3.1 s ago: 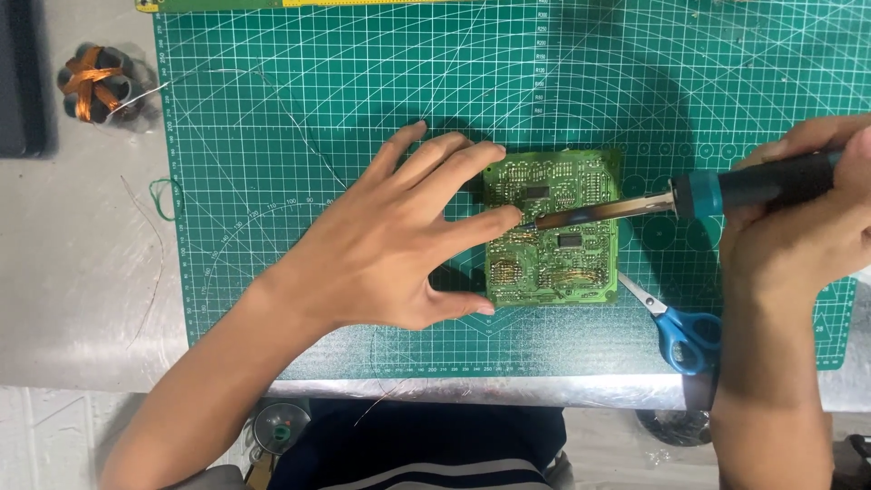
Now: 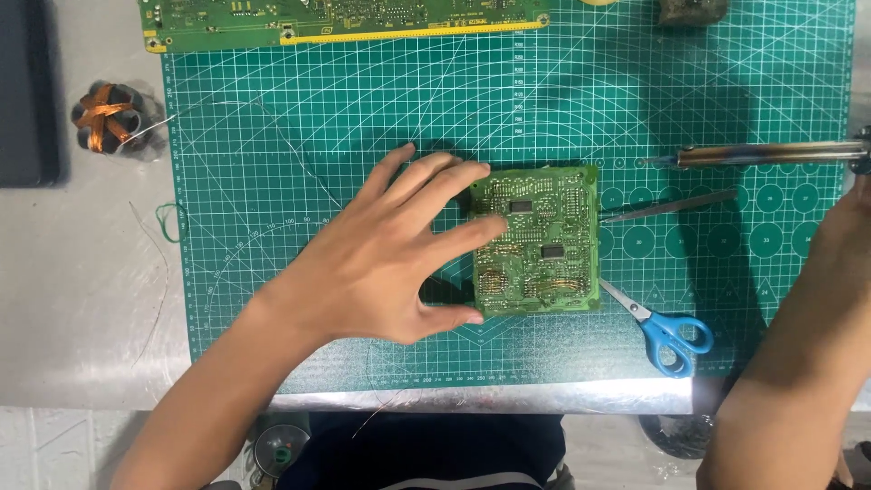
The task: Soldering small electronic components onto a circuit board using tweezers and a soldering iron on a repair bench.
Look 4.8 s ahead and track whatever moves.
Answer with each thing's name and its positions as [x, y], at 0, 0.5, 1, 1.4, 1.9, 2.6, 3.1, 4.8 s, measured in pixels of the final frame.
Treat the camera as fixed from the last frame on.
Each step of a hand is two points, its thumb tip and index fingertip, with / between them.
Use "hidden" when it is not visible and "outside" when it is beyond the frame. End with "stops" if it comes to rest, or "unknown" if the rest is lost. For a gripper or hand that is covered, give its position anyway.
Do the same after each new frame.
small green circuit board: [536, 240] [536, 242] [538, 245] [502, 215] [503, 229] [512, 238] [500, 238] [500, 238]
teal and black soldering iron: hidden outside outside outside [847, 14] [832, 8] outside outside
left hand: [480, 327]/[497, 233] [497, 330]/[512, 235] [519, 345]/[531, 190] [530, 319]/[506, 147] [471, 305]/[525, 197] [464, 319]/[497, 164] [412, 231]/[409, 105] [314, 463]/[313, 434]

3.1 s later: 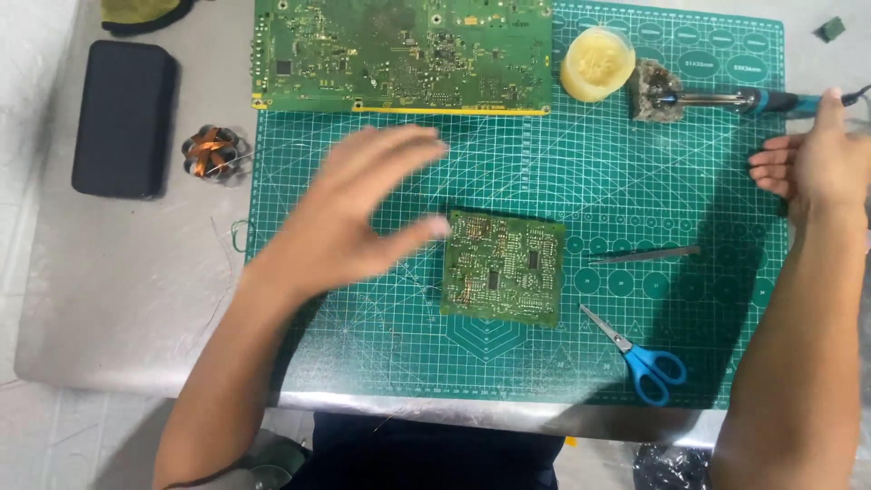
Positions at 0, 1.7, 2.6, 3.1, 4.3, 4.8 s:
short thin copper wire: hidden hidden [490, 441] [520, 370] [499, 388] [553, 375]
left hand: [447, 236]/[452, 153] [348, 421]/[350, 396] [465, 421]/[471, 419] [402, 343]/[417, 312] [506, 385]/[516, 372] [443, 356]/[455, 342]

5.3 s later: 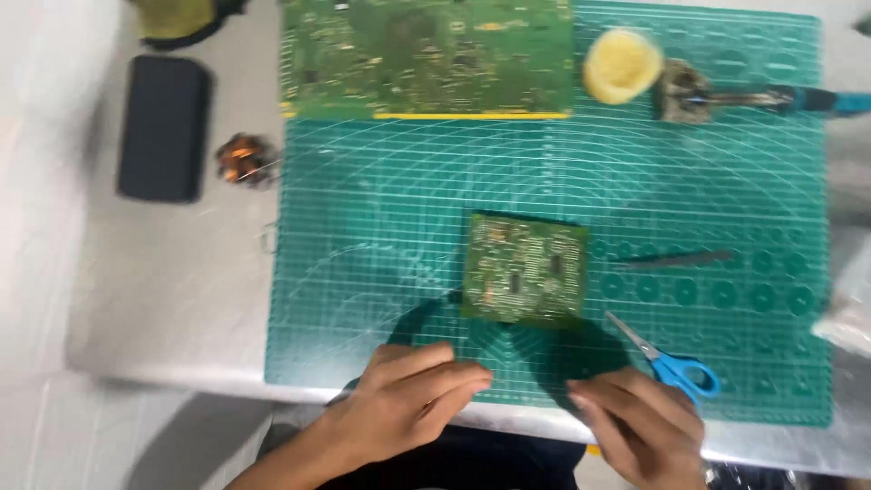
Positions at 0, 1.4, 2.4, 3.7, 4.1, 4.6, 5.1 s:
teal and black soldering iron: [792, 98] [792, 98] [861, 81] [727, 220] stops
short thin copper wire: hidden [450, 249] [541, 255] [599, 221] hidden hidden hidden
left hand: [477, 379]/[485, 376] [439, 251]/[426, 261] [507, 269]/[519, 266] [561, 239]/[591, 216] [558, 232]/[598, 218] [566, 228]/[604, 217] [573, 230]/[604, 219]
right hand: [574, 396]/[571, 390] outside outside outside/[835, 187] outside/[828, 188] stops

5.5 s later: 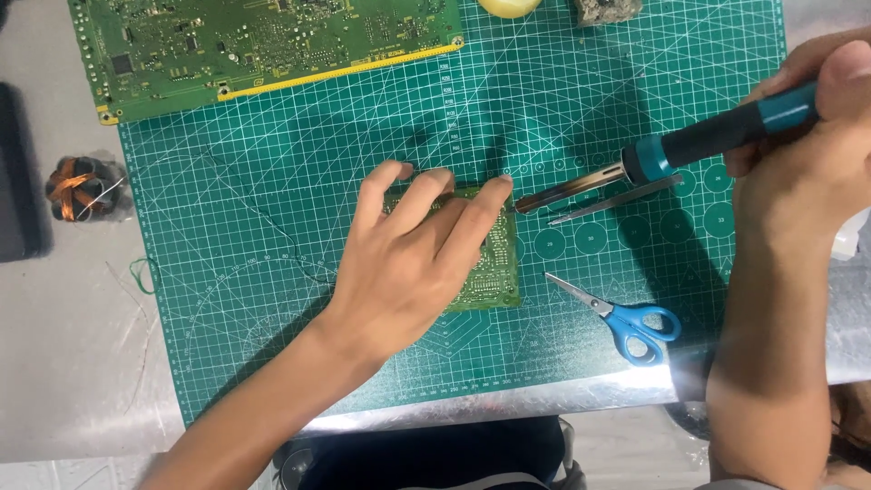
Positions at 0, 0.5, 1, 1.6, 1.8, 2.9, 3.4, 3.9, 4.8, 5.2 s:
teal and black soldering iron: [649, 158] [647, 160] [646, 161] [648, 161] [649, 160] hidden [671, 153] [676, 154] [665, 159] [667, 157]
left hand: [468, 196]/[499, 184] [468, 196]/[500, 185] [463, 195]/[500, 186] [471, 195]/[504, 189] [471, 196]/[504, 189] [317, 305]/[315, 291] [295, 308]/[291, 293] [325, 342]/[343, 340] [354, 333]/[361, 324] [336, 340]/[359, 329]

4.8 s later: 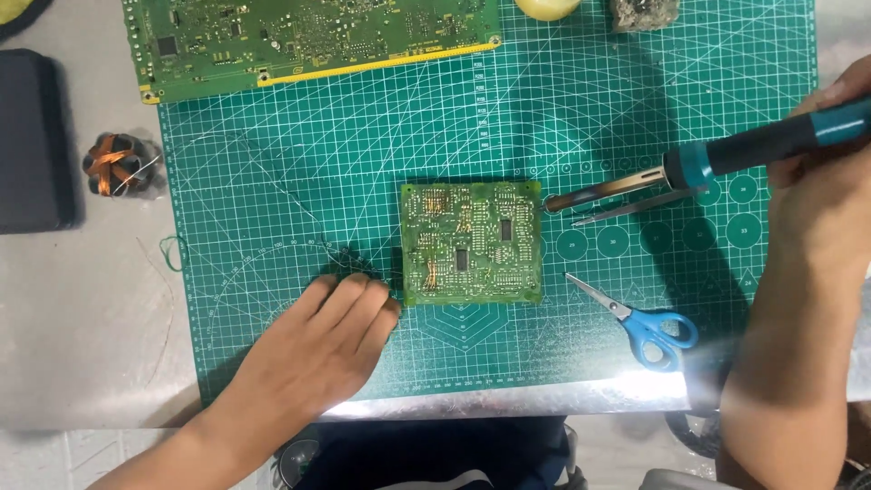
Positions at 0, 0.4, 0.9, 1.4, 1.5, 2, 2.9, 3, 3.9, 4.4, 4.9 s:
left hand: [373, 320]/[381, 311] [356, 325]/[379, 315] [354, 325]/[359, 325] [375, 312]/[401, 266] [404, 279]/[423, 223] [475, 218]/[470, 218] [480, 208]/[480, 227] stops
right hand: outside/[821, 99] outside/[821, 101] [844, 111]/[786, 151] outside/[825, 99] outside/[831, 96] outside/[820, 96] outside/[807, 100] outside/[806, 101] [857, 105]/[807, 108] [851, 111]/[807, 107] [863, 118]/[795, 114]

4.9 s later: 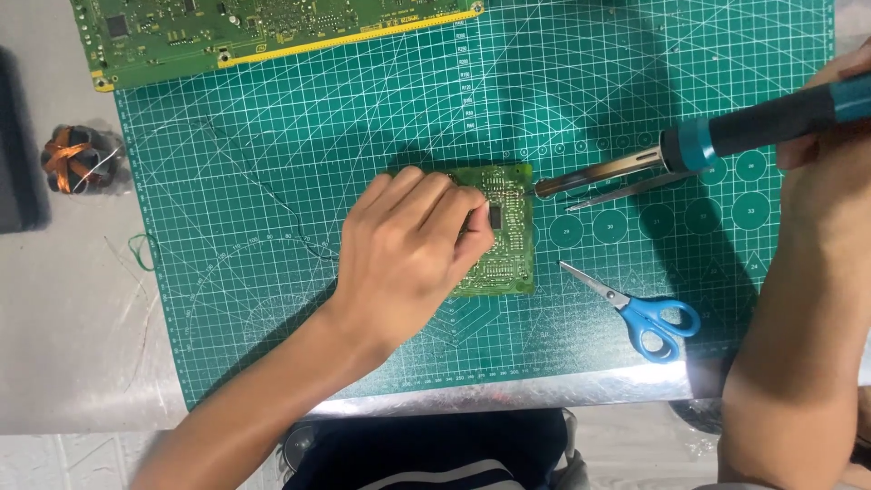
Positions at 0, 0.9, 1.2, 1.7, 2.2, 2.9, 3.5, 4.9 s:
teal and black soldering iron: [691, 146] [695, 147] [695, 147] [695, 148] [696, 148] [700, 148] [699, 148] [809, 56]
right hand: outside/[811, 85] outside/[812, 96] outside/[810, 107] outside/[808, 106] outside/[804, 112] outside/[804, 123] outside/[799, 120] outside

